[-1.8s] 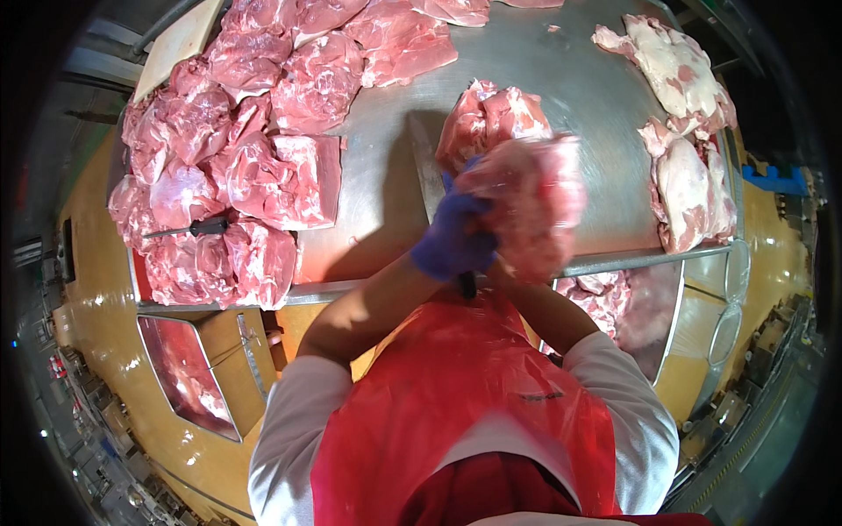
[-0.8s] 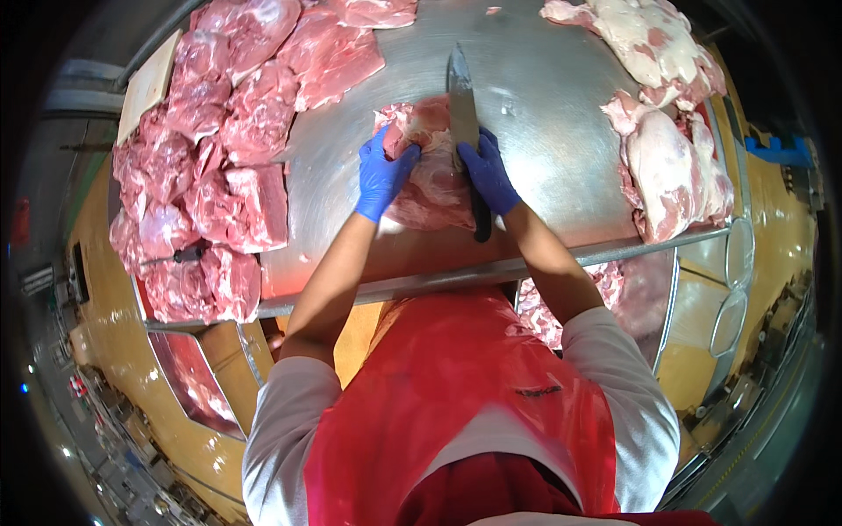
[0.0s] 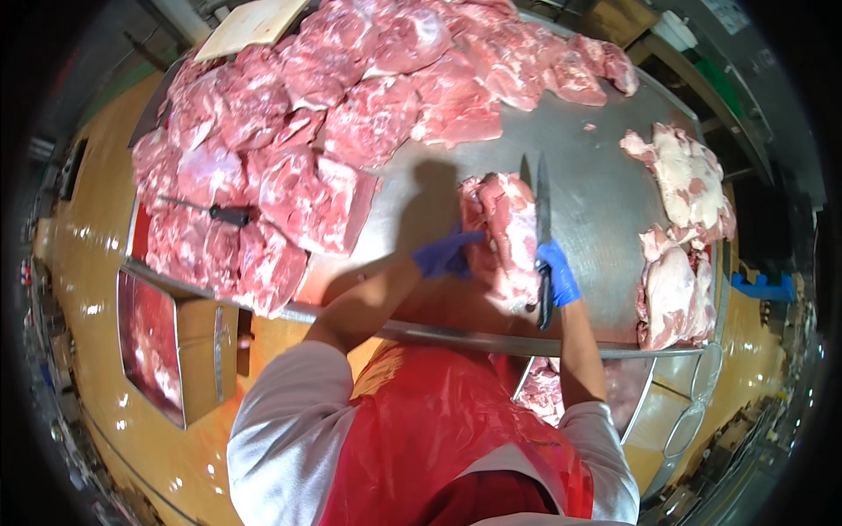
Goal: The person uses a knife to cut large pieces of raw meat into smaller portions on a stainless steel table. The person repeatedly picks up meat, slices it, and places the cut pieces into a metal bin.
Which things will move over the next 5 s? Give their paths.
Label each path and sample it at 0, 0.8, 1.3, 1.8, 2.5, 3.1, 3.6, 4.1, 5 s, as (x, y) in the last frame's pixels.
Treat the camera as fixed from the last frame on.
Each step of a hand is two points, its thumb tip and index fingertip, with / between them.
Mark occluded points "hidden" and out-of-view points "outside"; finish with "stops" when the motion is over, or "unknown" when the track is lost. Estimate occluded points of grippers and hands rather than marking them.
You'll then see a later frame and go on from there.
large black-handled butcher knife: (543, 237) (570, 97) (551, 333) (595, 382) (566, 463) (652, 355) (593, 316) (520, 261) (610, 304)
round pork chunk with pale membrane: (503, 239) (499, 50) (493, 40) (493, 40) (493, 40) (493, 40) (493, 40) (493, 40) hidden
large boneless pork leg: (676, 292) (676, 292) (676, 292) (676, 292) (665, 279) (627, 304) (539, 271) (525, 197) (535, 252)
left hand: (481, 236)/(490, 240) (450, 27)/(434, 14) (428, 276)/(436, 267) (566, 323)/(576, 319) (674, 259)/(672, 238) (589, 299)/(584, 281) (526, 265)/(532, 268) (563, 268)/(545, 246) (459, 286)/(466, 255)
right hand: (538, 248)/(534, 233) (565, 92)/(559, 90) (538, 343)/(539, 339) (584, 387)/(578, 389) (556, 462)/(551, 463) (645, 356)/(639, 358) (590, 322)/(590, 324) (505, 257)/(508, 255) (604, 306)/(602, 307)

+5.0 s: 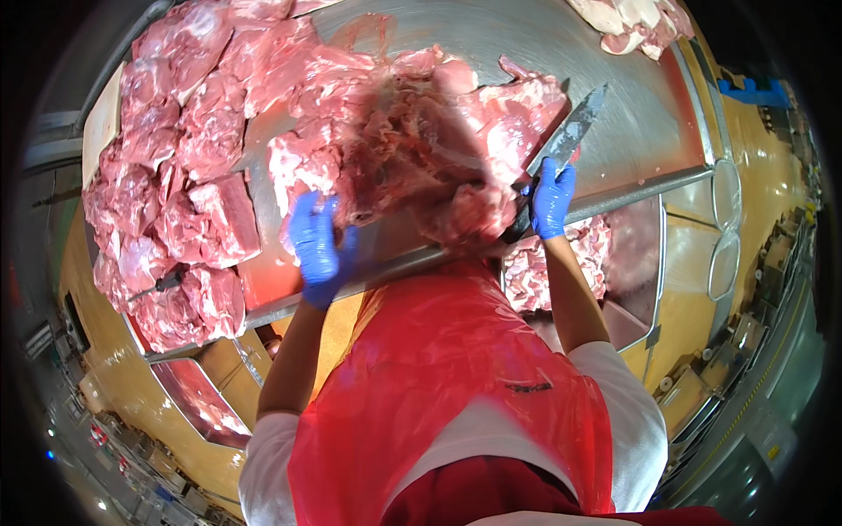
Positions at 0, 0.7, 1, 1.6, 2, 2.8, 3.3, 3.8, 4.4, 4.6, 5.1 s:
large black-handled butcher knife: (555, 154) (500, 73) (538, 95) (412, 59) (433, 70) (465, 175) (500, 202) (418, 177) (402, 199) (370, 190) (422, 234)
large boneless pork leg: (414, 145) (407, 130) (383, 121) (374, 123) (378, 132) (387, 125) (384, 121) (378, 115) (354, 123) stops
fat-covered pork shank piece: hidden hidden hidden hidden hidden hidden hidden hidden (357, 222) (365, 231) (309, 183)
left hand: (352, 226)/(333, 198) (359, 126)/(348, 90) (319, 138)/(310, 123) (307, 100)/(287, 88) (343, 209)/(316, 199) (416, 218)/(410, 195) (364, 222)/(360, 207) (405, 216)/(407, 198) (371, 223)/(368, 208) (325, 246)/(320, 225) (272, 208)/(243, 154)
right hand: (547, 160)/(547, 161) (474, 77)/(469, 78) (532, 98)/(524, 87) (412, 72)/(412, 57) (433, 77)/(438, 60) (501, 197)/(486, 170) (540, 225)/(515, 201) (466, 205)/(439, 178) (427, 216)/(404, 184) (405, 223)/(382, 188) (437, 260)/(433, 219)

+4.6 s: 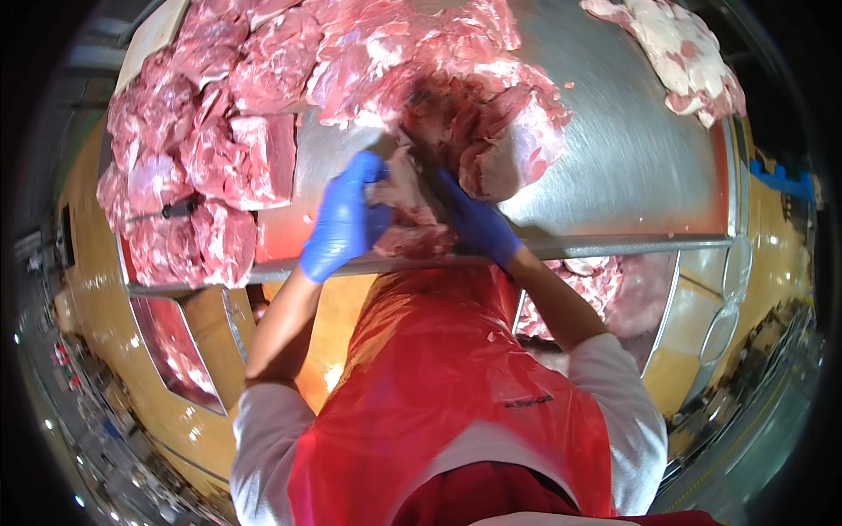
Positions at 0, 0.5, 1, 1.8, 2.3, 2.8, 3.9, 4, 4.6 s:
large black-handled butcher knife: (430, 168) (475, 225) (571, 230) (593, 79) (576, 124) (420, 101) (475, 221) (461, 203) (410, 213)
large boneless pork leg: (441, 95) (441, 95) (464, 91) (450, 98) (450, 104) (473, 102) (433, 115) (446, 98) (446, 98)
fat-covered pork shank piece: (410, 208) (394, 132) (611, 306) hidden hidden hidden hidden hidden hidden
left hand: (379, 206)/(384, 182) (378, 131)/(372, 60) (485, 48)/(482, 29) (456, 148)/(469, 107) (448, 154)/(453, 127) (404, 134)/(395, 123) (329, 199)/(320, 184) (353, 204)/(344, 178) (367, 185)/(359, 166)
right hand: (454, 211)/(444, 170) (483, 255)/(490, 214) (562, 239)/(562, 237) (583, 73)/(583, 75) (567, 128)/(571, 129) (434, 131)/(433, 89) (512, 242)/(490, 206) (501, 233)/(483, 194) (419, 240)/(419, 203)

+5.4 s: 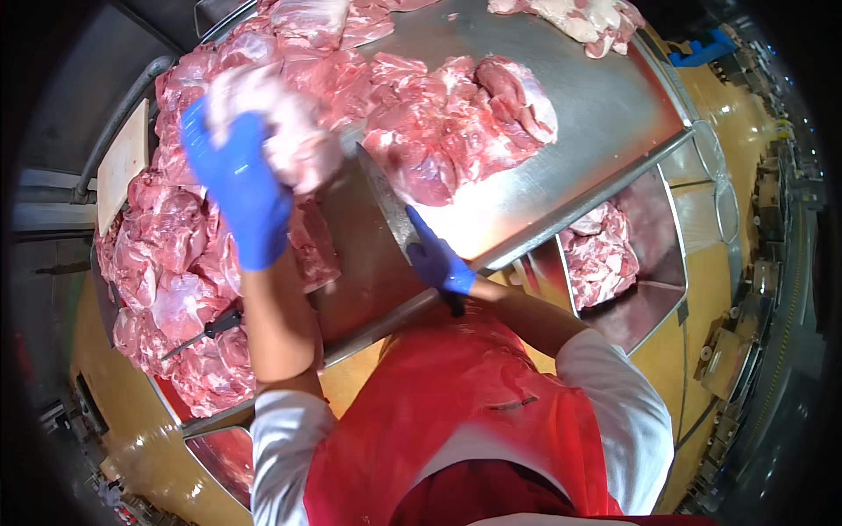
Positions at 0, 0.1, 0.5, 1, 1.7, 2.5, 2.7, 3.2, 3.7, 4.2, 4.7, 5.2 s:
large black-handled butcher knife: (404, 230) (424, 227) (506, 188) (494, 88) (516, 121) (525, 121) (505, 115) (466, 104) (482, 129) (486, 144) (490, 147) (495, 154)
large boneless pork leg: (447, 125) (447, 125) (447, 125) (461, 116) (480, 153) (485, 153) (468, 151) (465, 133) (445, 143) (441, 134) (432, 126) (451, 127)
pale fatty pork flap: (279, 125) (333, 105) (669, 211) hidden hidden hidden hidden hidden hidden hidden hidden hidden
left hand: (249, 124)/(235, 96) (310, 96)/(299, 67) (658, 253)/(662, 235) (428, 149)/(404, 138) (399, 147)/(391, 148) (431, 161)/(411, 142) (394, 116)/(379, 103) (477, 183)/(454, 149) (472, 174)/(450, 140) (470, 170)/(446, 138) (456, 156)/(460, 133) (460, 165)/(462, 139)
right hand: (414, 236)/(416, 195) (434, 247)/(434, 205) (525, 225)/(525, 191) (498, 94)/(505, 59) (524, 142)/(528, 106) (530, 137)/(540, 102) (510, 135)/(516, 100) (476, 122)/(460, 88) (491, 150)/(475, 114) (505, 178)/(493, 137) (516, 183)/(500, 144) (519, 197)/(504, 158)

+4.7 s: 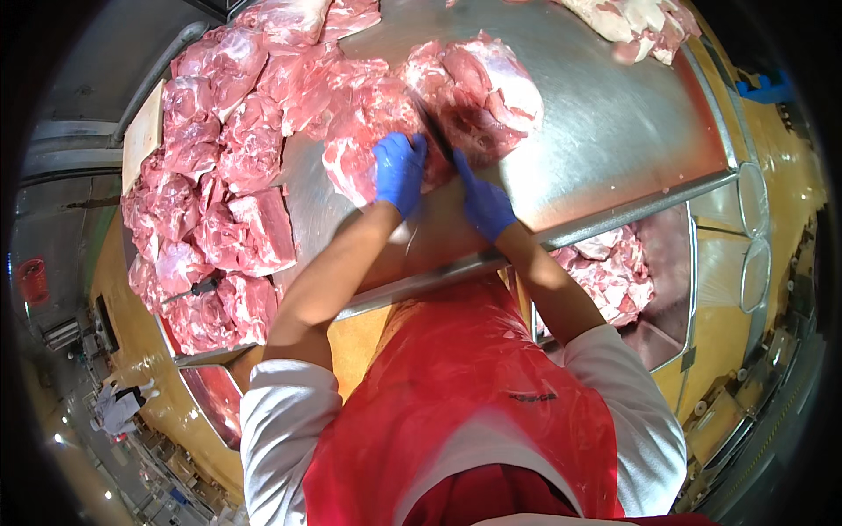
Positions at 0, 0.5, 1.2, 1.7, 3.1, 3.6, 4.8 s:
large black-handled butcher knife: (449, 155) (453, 163) (454, 200) (380, 76) (438, 118) (366, 193) (440, 225)
large boneless pork leg: (375, 134) (378, 142) (343, 145) (312, 165) (357, 188) (355, 184) (374, 172)
thick pork portion with white edge: (479, 97) (479, 97) (479, 97) (456, 84) (460, 60) stops
left hand: (409, 163)/(416, 138) (397, 178)/(403, 150) (381, 209)/(389, 187) (375, 248)/(377, 216) (366, 227)/(342, 199) (373, 238)/(360, 210) (325, 220)/(316, 226)
right hand: (473, 197)/(461, 153) (474, 213)/(462, 168) (461, 201)/(467, 228) (376, 52)/(379, 78) (438, 134)/(453, 133) (394, 227)/(373, 188) (455, 244)/(451, 201)

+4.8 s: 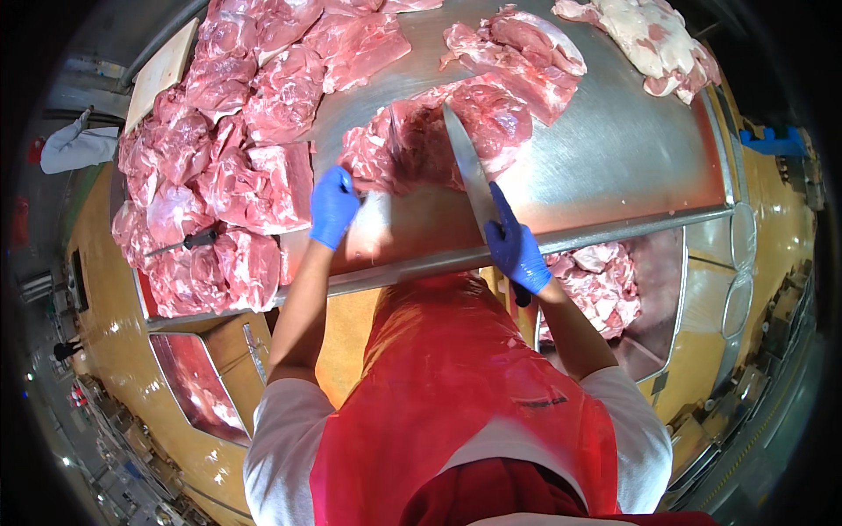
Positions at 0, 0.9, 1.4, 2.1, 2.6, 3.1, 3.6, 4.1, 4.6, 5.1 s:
large black-handled butcher knife: (483, 205) (419, 193) (403, 181) (560, 177) (454, 233) (465, 207) (507, 137) outside (528, 61) (535, 26)
large boneless pork leg: (445, 135) (446, 151) (446, 151) (446, 151) (446, 151) (446, 151) (446, 153) (314, 31) outside outside
narrow pork strip: hidden (399, 164) (381, 137) hidden hidden hidden hidden hidden hidden hidden
small pork trimming: hidden hidden hidden (407, 214) (405, 237) hidden hidden hidden hidden hidden
left hand: (355, 184)/(345, 187) (381, 151)/(378, 134) (368, 142)/(377, 125) (413, 236)/(416, 213) (383, 234)/(382, 243) (586, 260)/(604, 246) (421, 142)/(430, 148) (289, 44)/(304, 38) (280, 0)/outside (513, 101)/(484, 83)
right hand: (494, 226)/(497, 184) (421, 212)/(426, 172) (385, 183)/(382, 163) (548, 181)/(566, 163) (494, 252)/(468, 220) (473, 226)/(473, 201) (498, 157)/(498, 148) outside (521, 60)/(523, 54) (529, 26)/(522, 32)

